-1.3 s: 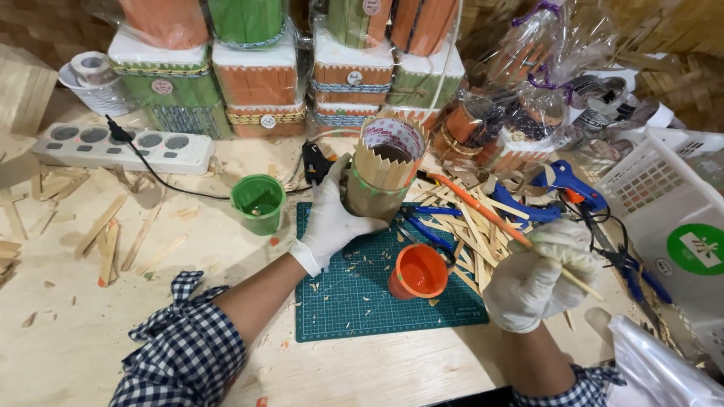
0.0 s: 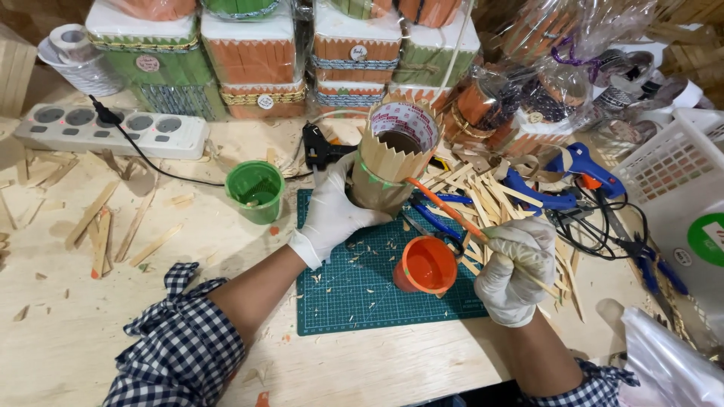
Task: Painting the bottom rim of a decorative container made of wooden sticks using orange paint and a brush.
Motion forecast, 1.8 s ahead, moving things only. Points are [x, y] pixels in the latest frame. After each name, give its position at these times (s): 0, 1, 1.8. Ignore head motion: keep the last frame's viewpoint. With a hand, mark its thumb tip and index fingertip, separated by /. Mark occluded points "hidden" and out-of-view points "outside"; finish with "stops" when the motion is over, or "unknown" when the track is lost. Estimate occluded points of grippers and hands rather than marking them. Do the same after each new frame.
right hand: [503, 262]/[482, 237] [493, 262]/[480, 245] [495, 270]/[483, 252]

